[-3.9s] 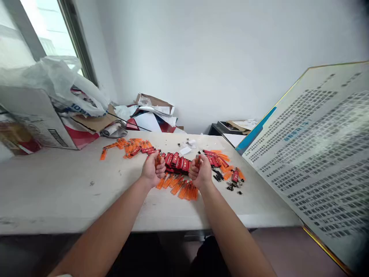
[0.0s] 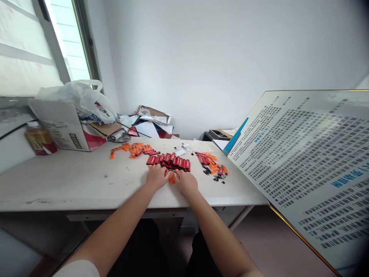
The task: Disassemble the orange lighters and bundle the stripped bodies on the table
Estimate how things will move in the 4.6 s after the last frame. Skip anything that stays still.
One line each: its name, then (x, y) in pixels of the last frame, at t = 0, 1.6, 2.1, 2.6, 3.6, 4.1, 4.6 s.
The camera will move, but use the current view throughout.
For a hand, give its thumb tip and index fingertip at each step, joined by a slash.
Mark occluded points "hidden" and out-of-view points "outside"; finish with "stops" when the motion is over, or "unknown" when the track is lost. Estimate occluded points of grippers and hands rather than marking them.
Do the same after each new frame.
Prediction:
orange lighter: hidden hidden hidden (151, 152) (188, 153) (200, 151) (201, 151)
orange lighter: hidden hidden hidden (150, 153) (162, 156) (152, 153) (152, 153)
right hand: (175, 174)/(179, 177) (195, 175)/(194, 182) (195, 175)/(194, 181) (191, 167)/(190, 168) (187, 148)/(184, 153) (202, 146)/(199, 152) (201, 147)/(199, 152)

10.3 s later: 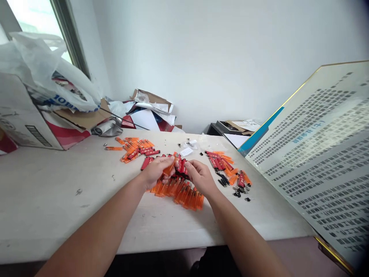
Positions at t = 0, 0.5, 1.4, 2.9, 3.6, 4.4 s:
orange lighter: (169, 168) (199, 161) (209, 160) (224, 173) (235, 207) (235, 208)
orange lighter: (167, 172) (169, 169) (157, 163) (153, 162) (154, 161) (176, 172)
left hand: (176, 157)/(176, 166) (175, 165)/(177, 158) (162, 154)/(159, 148) (157, 152)/(154, 145) (158, 155)/(156, 147) (179, 162)/(177, 160)
right hand: (185, 162)/(184, 171) (201, 153)/(196, 157) (207, 153)/(212, 164) (222, 175)/(222, 167) (232, 206)/(232, 203) unknown

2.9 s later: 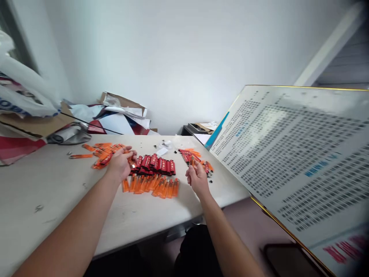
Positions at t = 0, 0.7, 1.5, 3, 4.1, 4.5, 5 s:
orange lighter: (193, 165) (203, 190) stops
orange lighter: (130, 164) (131, 163) (153, 168) (181, 155) (180, 156) (174, 154) (176, 153)
left hand: (134, 154)/(131, 148) (135, 156)/(132, 150) (154, 159)/(153, 158) (135, 152)/(138, 152) stops
right hand: (190, 165)/(191, 161) (200, 189)/(201, 188) unknown

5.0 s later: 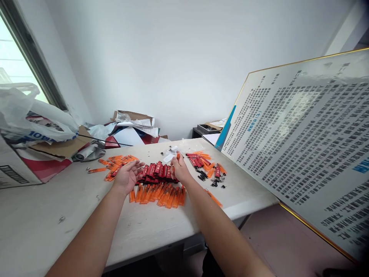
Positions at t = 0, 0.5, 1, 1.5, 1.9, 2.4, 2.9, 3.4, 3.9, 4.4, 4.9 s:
orange lighter: (178, 158) (177, 161) (180, 161) (180, 162) (180, 162) (180, 159) (181, 158) (166, 187) hidden hidden hidden
left hand: (136, 162)/(139, 162) (136, 162)/(139, 162) (136, 163)/(140, 162) (136, 163)/(140, 162) (136, 162)/(139, 162) (136, 163)/(139, 162) (136, 162)/(139, 162) (129, 160)/(131, 161) (118, 162)/(119, 163) (124, 172)/(117, 169) (125, 172)/(119, 173)
right hand: (172, 157)/(173, 154) (178, 152)/(174, 156) (181, 154)/(177, 161) (177, 154)/(177, 159) (178, 154)/(179, 159) (175, 156)/(177, 155) (175, 157)/(179, 156) (158, 179)/(163, 179) (169, 167)/(172, 171) (170, 167)/(172, 172) (169, 169)/(171, 174)

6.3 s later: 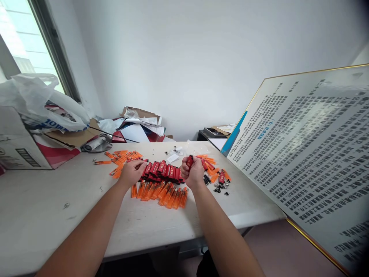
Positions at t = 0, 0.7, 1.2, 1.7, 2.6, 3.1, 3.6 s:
red lighter: (189, 163) (186, 164) (175, 167) (169, 167) hidden hidden hidden
orange lighter: hidden hidden hidden hidden (122, 166) (125, 160) (157, 170)
left hand: (146, 163)/(146, 165) (132, 160)/(132, 162) (133, 161)/(133, 164) (130, 160)/(129, 164) (128, 172)/(125, 169) (130, 158)/(131, 156) (157, 169)/(161, 163)
right hand: (192, 157)/(185, 160) (189, 154)/(180, 160) (171, 167)/(175, 166) (167, 165)/(166, 169) (174, 165)/(173, 171) (171, 165)/(170, 169) (164, 163)/(164, 171)

